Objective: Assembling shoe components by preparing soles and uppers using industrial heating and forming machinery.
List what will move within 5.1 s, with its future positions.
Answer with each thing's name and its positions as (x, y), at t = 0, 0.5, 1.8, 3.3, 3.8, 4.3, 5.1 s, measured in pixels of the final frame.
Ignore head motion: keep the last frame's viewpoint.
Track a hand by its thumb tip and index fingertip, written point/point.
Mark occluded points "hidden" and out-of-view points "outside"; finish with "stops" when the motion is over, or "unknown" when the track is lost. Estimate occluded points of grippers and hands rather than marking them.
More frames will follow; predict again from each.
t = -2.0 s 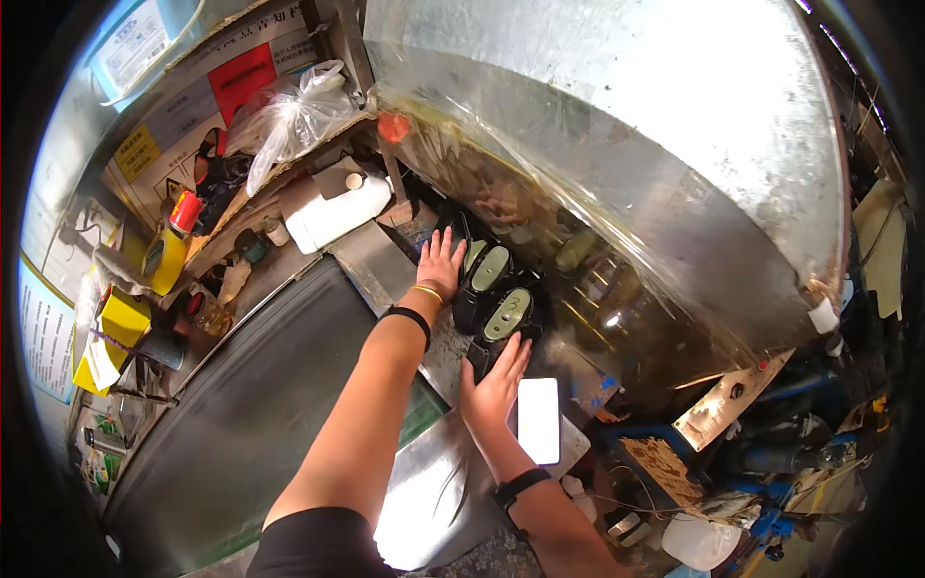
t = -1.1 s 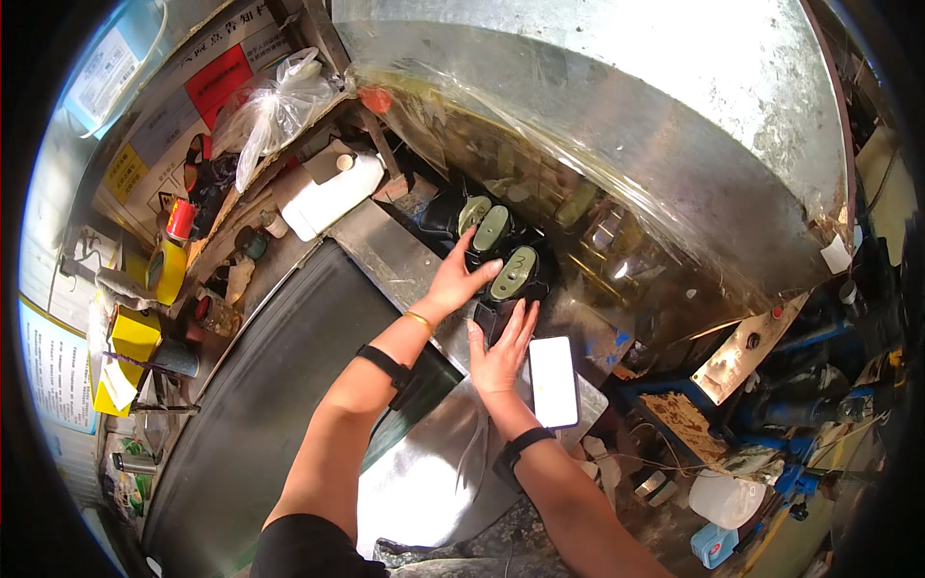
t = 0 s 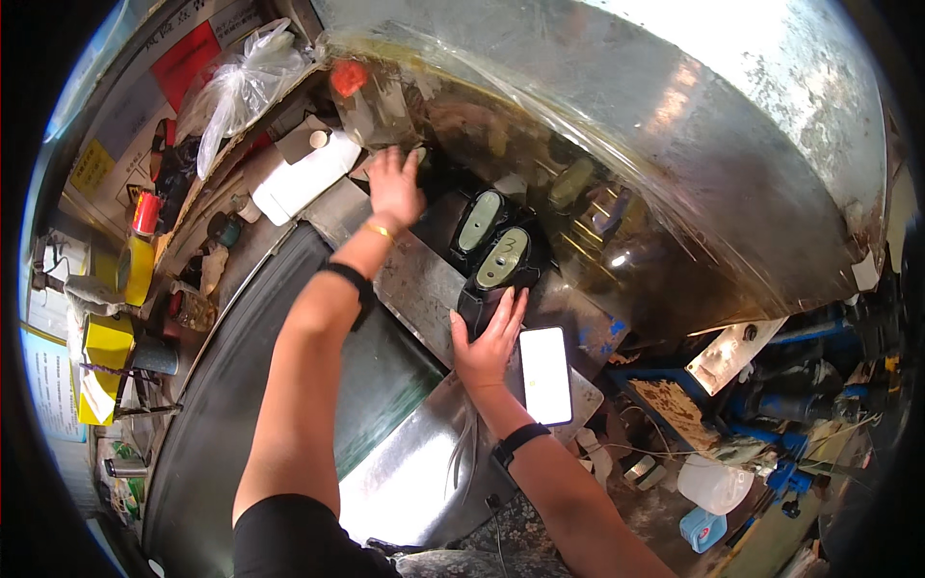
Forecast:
black shoe on green last: (473, 231) (465, 197) (448, 210) stops
black shoe on green last: (496, 273) (497, 272) (487, 235) stops
black shoe with white insole: hidden hidden hidden outside outside outside (201, 527)
left hand: (413, 183)/(407, 144) (467, 213)/(450, 181) (471, 440)/(460, 408) (436, 498)/(432, 477) (436, 499)/(432, 477) (313, 496)/(308, 483) (213, 534)/(203, 534)
right hand: (456, 316)/(512, 289) (455, 316)/(510, 288) (465, 529)/(442, 515) unknown

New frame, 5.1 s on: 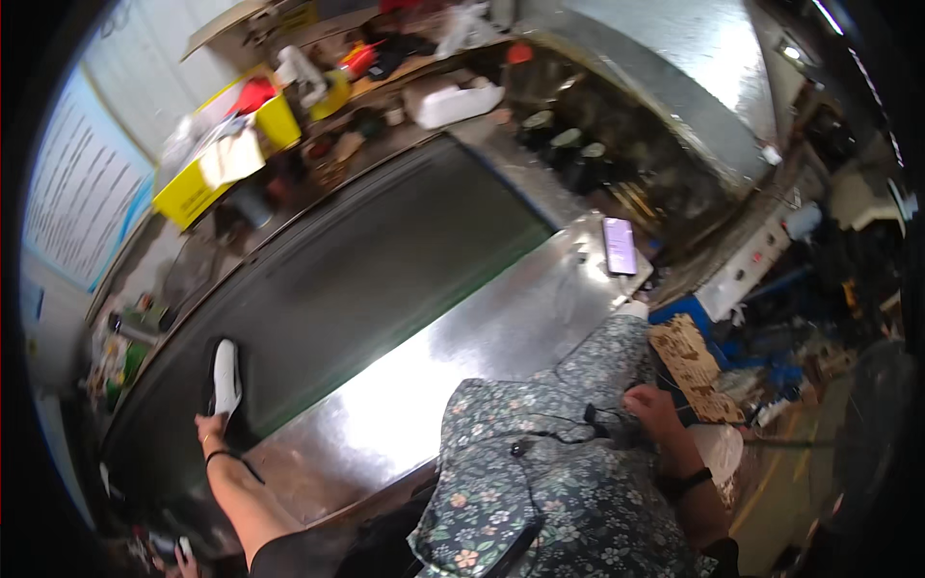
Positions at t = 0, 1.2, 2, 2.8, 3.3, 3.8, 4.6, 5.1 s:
black shoe with white insole: (224, 381) (684, 378) (666, 373) (661, 365) (644, 364) (633, 365) (636, 374) (647, 426)
left hand: (221, 410)/(206, 412) (650, 296)/(653, 311) (647, 346)/(644, 317) (649, 333)/(645, 304) (632, 316)/(609, 307) (611, 286)/(623, 295) (657, 328)/(658, 318) (653, 342)/(658, 324)
right hand: (632, 402)/(634, 399) (657, 355)/(671, 324) (662, 357)/(632, 359) (639, 384)/(648, 370) (631, 355)/(639, 342) (632, 371)/(644, 348) (667, 326)/(661, 313) (696, 426)/(673, 421)

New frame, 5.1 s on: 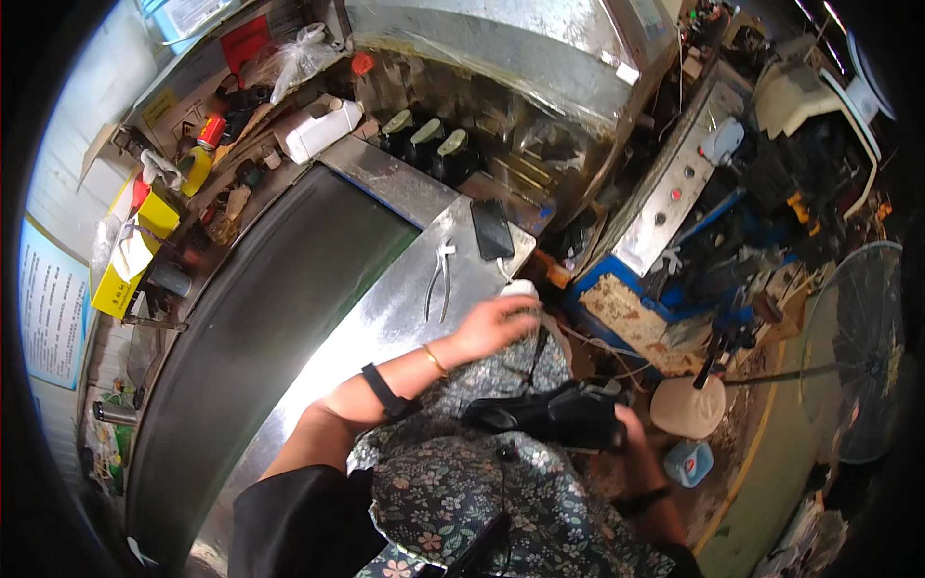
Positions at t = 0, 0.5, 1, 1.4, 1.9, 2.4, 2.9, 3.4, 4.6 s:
black shoe with white insole: (549, 416) (527, 195) (487, 165) stops
smartphone with charging cable: (491, 230) (491, 230) (491, 230) (489, 225) (550, 246) (666, 275) (661, 271) stops
left hand: (530, 328)/(537, 306) (421, 277)/(406, 254) (422, 281)/(409, 257) (421, 279)/(407, 255) (416, 277)/(403, 253) (408, 280)/(397, 255) (403, 287)/(390, 262) (412, 281)/(399, 256) (416, 299)/(407, 278)
right hand: (617, 405)/(592, 401) (566, 203)/(555, 193) (466, 181)/(502, 158) (484, 259)/(520, 218) (556, 253)/(550, 263) (653, 283)/(676, 300) (644, 287)/(668, 284) (557, 343)/(549, 340) outside

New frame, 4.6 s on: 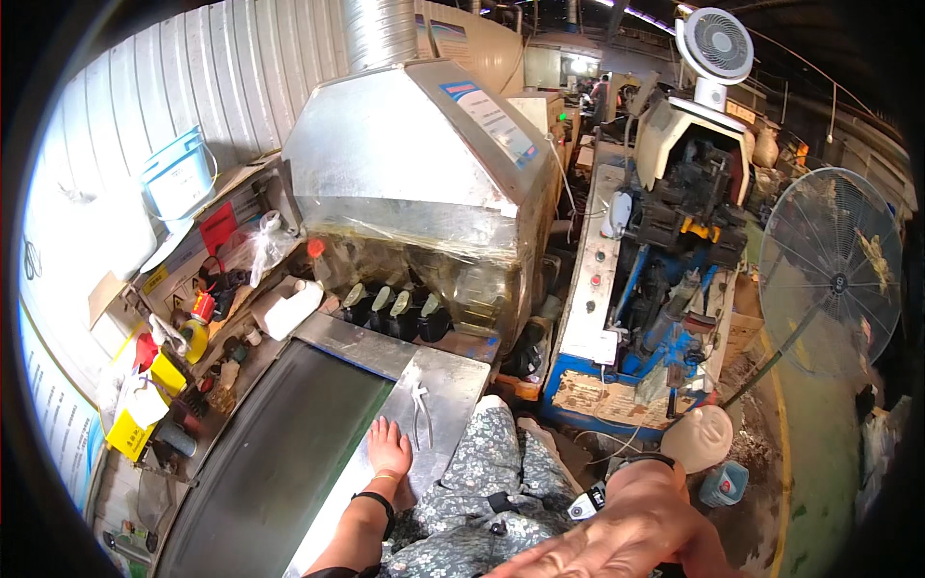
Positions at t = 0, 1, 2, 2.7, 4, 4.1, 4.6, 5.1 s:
right hand: (731, 573)/outside (489, 487)/(491, 498) (496, 487)/(487, 494) (496, 485)/(486, 493) (498, 484)/(492, 490) (498, 481)/(491, 489) (513, 481)/(509, 488) (515, 467)/(515, 486)

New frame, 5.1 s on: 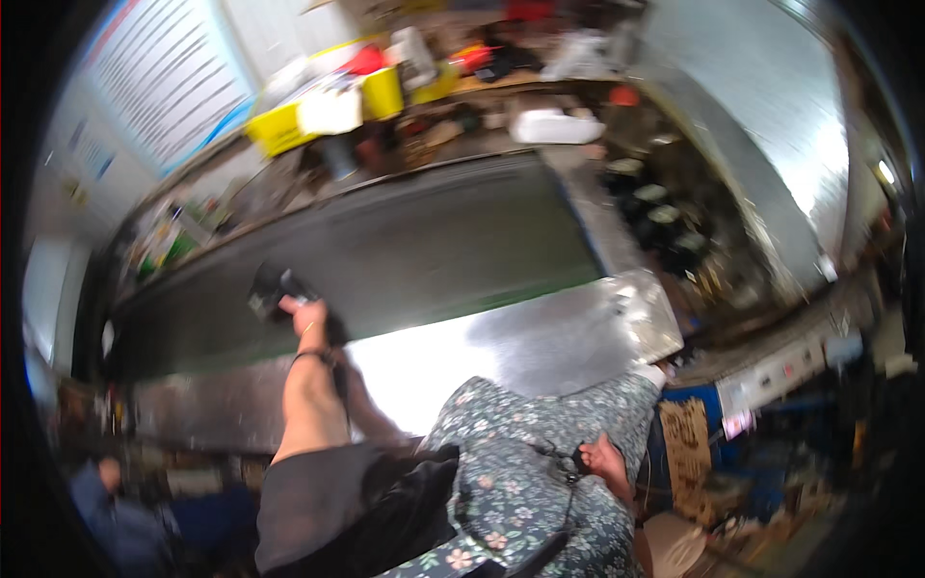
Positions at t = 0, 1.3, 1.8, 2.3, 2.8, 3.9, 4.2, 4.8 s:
black shoe with white insole: (282, 293) (651, 458) (646, 434) (641, 427) (636, 433) (626, 421) (628, 429) (631, 429)
left hand: (320, 292)/(287, 298) (671, 380)/(670, 396) (659, 403)/(683, 371) (650, 403)/(656, 373) (653, 405)/(658, 375) (646, 353)/(649, 362) (674, 381)/(671, 382) (669, 398)/(674, 386)
right hand: (604, 435)/(587, 448) (652, 430)/(677, 406) (642, 431)/(646, 417) (653, 419)/(637, 408) (623, 447)/(636, 439) (609, 425)/(645, 414) (688, 408)/(680, 389) (676, 400)/(681, 384)

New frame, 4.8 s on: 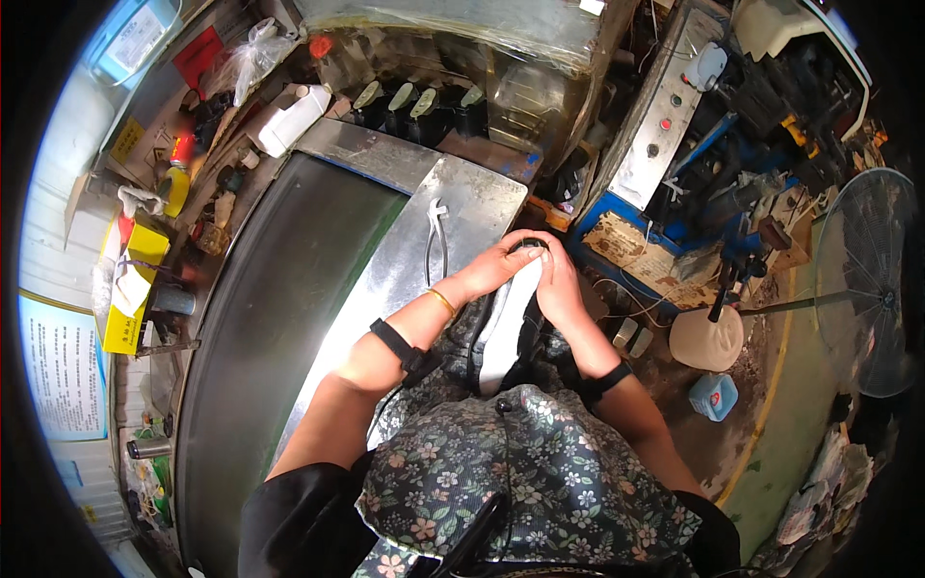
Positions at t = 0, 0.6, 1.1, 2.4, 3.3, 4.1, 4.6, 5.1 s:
black shoe on green last: (369, 105) (369, 105) (369, 105) (373, 106) (387, 88) stops
black shoe with white insole: (510, 315) (565, 360) (534, 155) (504, 121) stops
left hand: (536, 252)/(538, 235) (500, 255)/(493, 233) (458, 269)/(452, 242) (464, 275)/(457, 247) (463, 274)/(456, 246) (441, 275)/(427, 255) (436, 282)/(426, 263) (434, 287)/(420, 268)
right hand: (545, 248)/(539, 230) (634, 347)/(608, 344) (535, 163)/(566, 149) (395, 130)/(389, 121) (515, 265)/(506, 265) (568, 358)/(562, 352) (571, 376)/(562, 364) (580, 348)/(570, 341)

